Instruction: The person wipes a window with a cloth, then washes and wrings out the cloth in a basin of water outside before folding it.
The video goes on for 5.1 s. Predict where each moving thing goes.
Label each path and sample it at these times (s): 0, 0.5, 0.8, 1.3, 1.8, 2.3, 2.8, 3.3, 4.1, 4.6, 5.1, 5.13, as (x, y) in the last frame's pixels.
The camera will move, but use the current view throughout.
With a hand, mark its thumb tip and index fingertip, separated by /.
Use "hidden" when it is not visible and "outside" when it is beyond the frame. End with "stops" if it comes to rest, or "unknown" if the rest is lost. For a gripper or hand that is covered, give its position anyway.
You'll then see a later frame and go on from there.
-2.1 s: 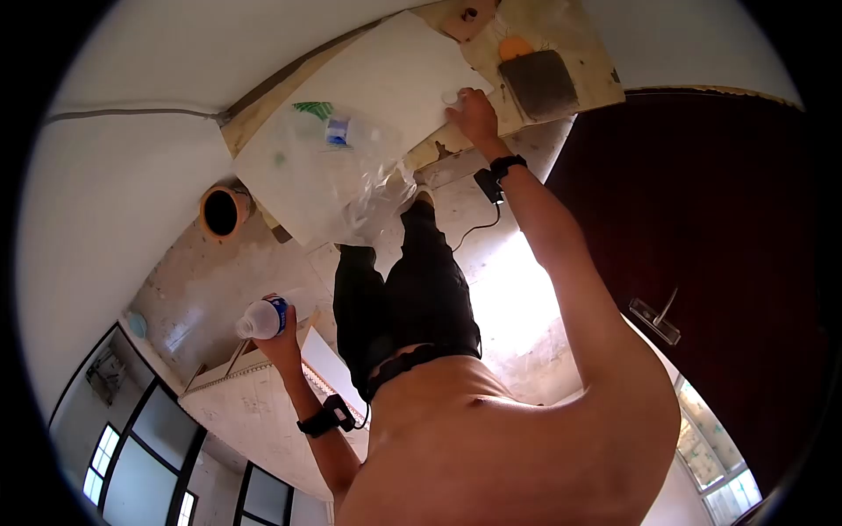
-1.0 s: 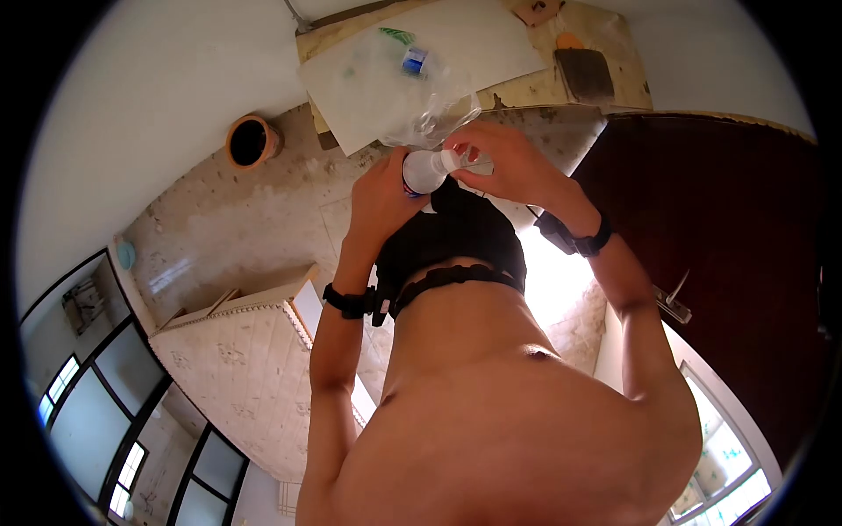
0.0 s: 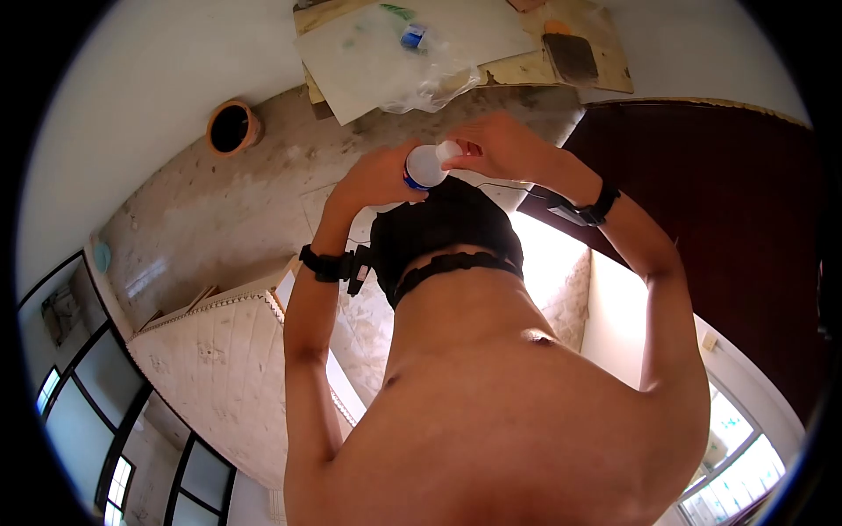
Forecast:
clear plastic water bottle with blue label: (424, 167) (472, 109) (512, 11) (489, 2) (484, 9) (484, 9) (484, 9) (484, 9) (484, 9) hidden hidden hidden
white bottle cap: (449, 153) (509, 32) outside outside outside outside outside outside outside hidden hidden hidden
gray-brown cloth: (571, 59) (571, 59) (571, 59) (571, 59) (570, 58) (586, 59) (576, 131) (577, 245) (582, 378) (536, 411) (540, 427) (540, 427)
left hand: (422, 197)/(424, 156) (489, 136)/(478, 96) (532, 31)/(505, 1) (508, 13)/outside (504, 51)/(490, 44) (513, 86)/(508, 83) (539, 126)/(553, 127) (545, 229)/(563, 226) (598, 340)/(592, 339) (590, 306)/(580, 304) (630, 376)/(626, 372) (630, 379)/(625, 374)
right hand: (453, 171)/(455, 147) (528, 116)/(525, 114) (573, 117)/(574, 112) (583, 75)/(587, 83) (591, 67)/(604, 69) (600, 65)/(599, 62) (626, 150)/(620, 121) (604, 271)/(602, 247) (586, 388)/(585, 379) (540, 421)/(533, 415) (543, 436)/(534, 430) (543, 435)/(535, 429)

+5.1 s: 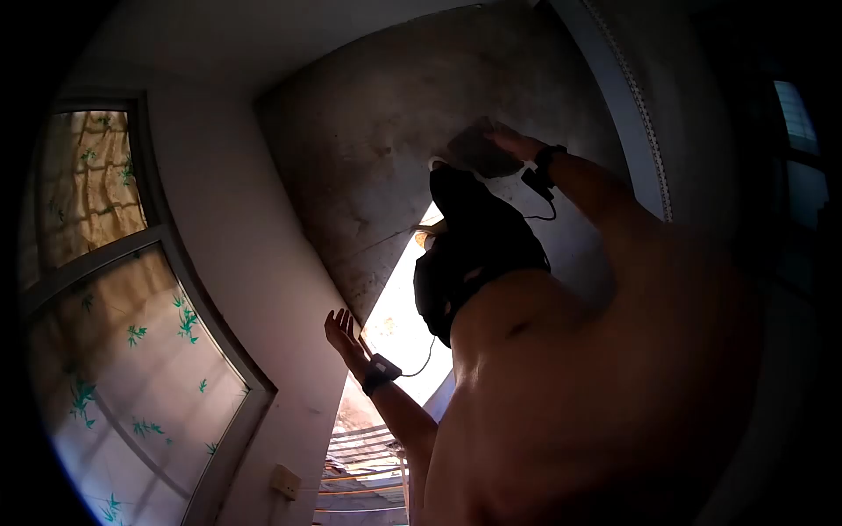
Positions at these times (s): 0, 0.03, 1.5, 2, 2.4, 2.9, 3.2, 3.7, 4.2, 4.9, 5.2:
gray-brown cloth: (484, 147) (477, 141) (138, 97) hidden hidden hidden hidden hidden hidden hidden hidden
left hand: (328, 319)/(331, 310) (322, 312)/(326, 303) (160, 223)/(161, 223) unknown
right hand: (489, 135)/(489, 134) (478, 128)/(480, 128) (140, 77)/(141, 87) unknown

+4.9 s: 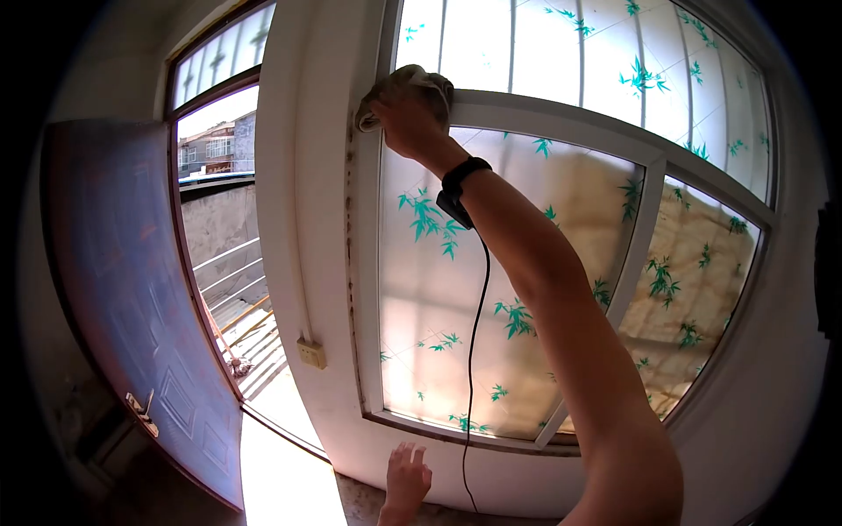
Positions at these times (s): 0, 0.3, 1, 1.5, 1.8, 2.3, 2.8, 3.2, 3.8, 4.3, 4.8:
gray-brown cloth: (407, 100) (523, 109) (749, 180) (752, 174) (748, 161) (642, 390) (562, 463) (540, 469) outside hidden outside
left hand: (425, 466)/(423, 449) (466, 458)/(467, 443) (600, 335)/(606, 306) (600, 330)/(601, 301) (594, 333)/(600, 301) (535, 389)/(536, 375) (412, 515)/(413, 514) outside outside outside outside
right hand: (391, 117)/(377, 102) (506, 128)/(494, 111) (764, 170)/(761, 160) (755, 161)/(759, 151) (748, 152)/(747, 138) (653, 377)/(653, 373) (587, 445)/(575, 449) (559, 452)/(560, 454) outside unknown

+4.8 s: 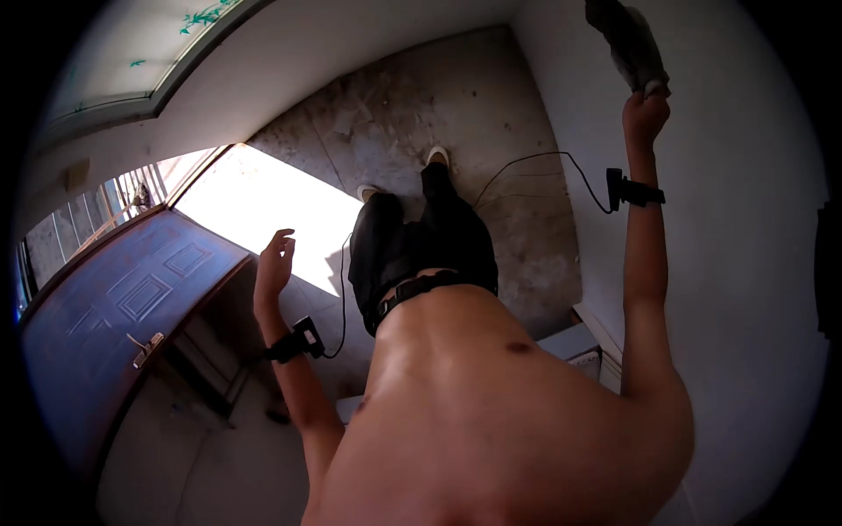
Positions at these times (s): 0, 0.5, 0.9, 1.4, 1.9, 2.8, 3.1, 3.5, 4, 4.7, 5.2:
gray-brown cloth: (629, 42) (529, 299) (444, 157) (132, 13) hidden hidden hidden hidden hidden hidden hidden
left hand: (291, 240)/(291, 232) (283, 341)/(284, 335) (250, 307)/(253, 296) (167, 235)/(165, 224) (111, 174)/(102, 156) unknown
right hand: (639, 86)/(645, 78) (538, 288)/(538, 286) (450, 144)/(459, 134) unknown

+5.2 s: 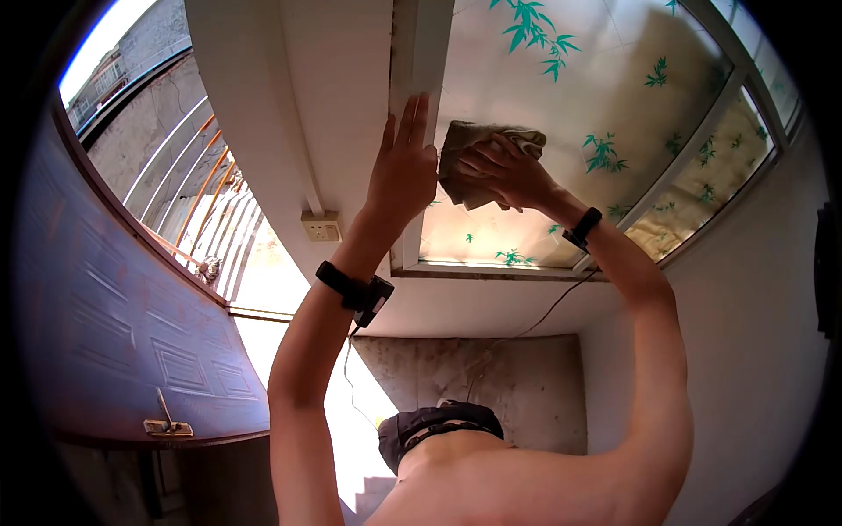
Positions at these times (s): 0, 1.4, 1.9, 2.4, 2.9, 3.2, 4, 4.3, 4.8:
gray-brown cloth: (487, 163) (515, 133) (550, 102) (503, 163) (604, 65) (528, 162) (617, 126) (611, 159) (643, 181)
left hand: (427, 155)/(421, 142) (434, 171)/(421, 160) (435, 172)/(424, 167) (434, 171)/(421, 164) (439, 164)/(423, 159) (438, 162)/(424, 158) (444, 160)/(430, 153) (447, 160)/(433, 153) (450, 157)/(437, 150)
right hand: (496, 192)/(461, 168) (494, 156)/(487, 131) (537, 119)/(530, 86) (495, 195)/(478, 170) (596, 35)/(601, 4) (518, 192)/(500, 170) (597, 136)/(600, 114) (606, 182)/(595, 162) (624, 179)/(655, 172)

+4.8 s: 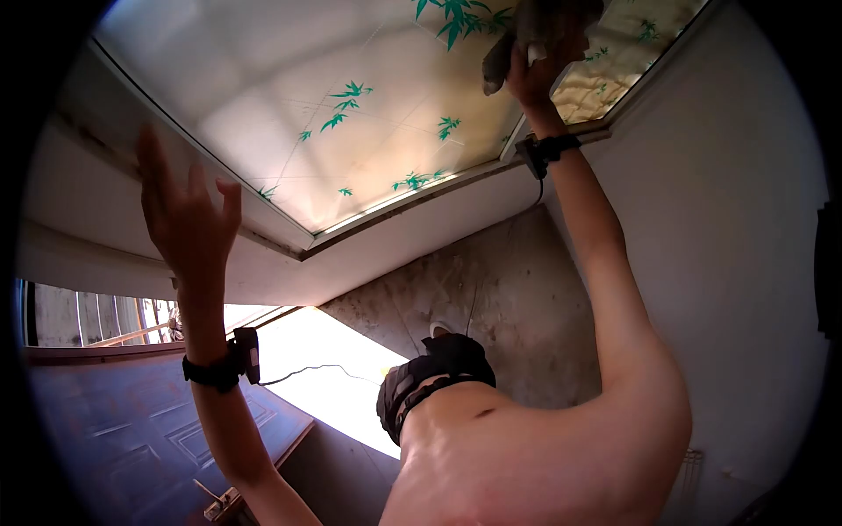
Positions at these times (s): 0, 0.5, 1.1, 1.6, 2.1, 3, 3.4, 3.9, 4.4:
gray-brown cloth: (542, 33) (410, 147) (355, 195) (490, 154) (487, 183) (382, 277) (408, 295) (419, 304) (323, 421)
left hand: (211, 173)/(195, 175) (227, 163)/(209, 168) (217, 164)/(202, 169) (217, 161)/(203, 167) (221, 161)/(208, 165) (216, 176)/(203, 175) (308, 283)/(303, 265) (365, 448)/(364, 445) (408, 497)/(408, 493)
right hand: (510, 39)/(559, 14) (384, 146)/(426, 139) (361, 211)/(337, 214) (476, 162)/(485, 143) (490, 184)/(490, 164) (376, 273)/(368, 269) (417, 280)/(408, 282) (416, 304)/(411, 298) (327, 417)/(322, 418)

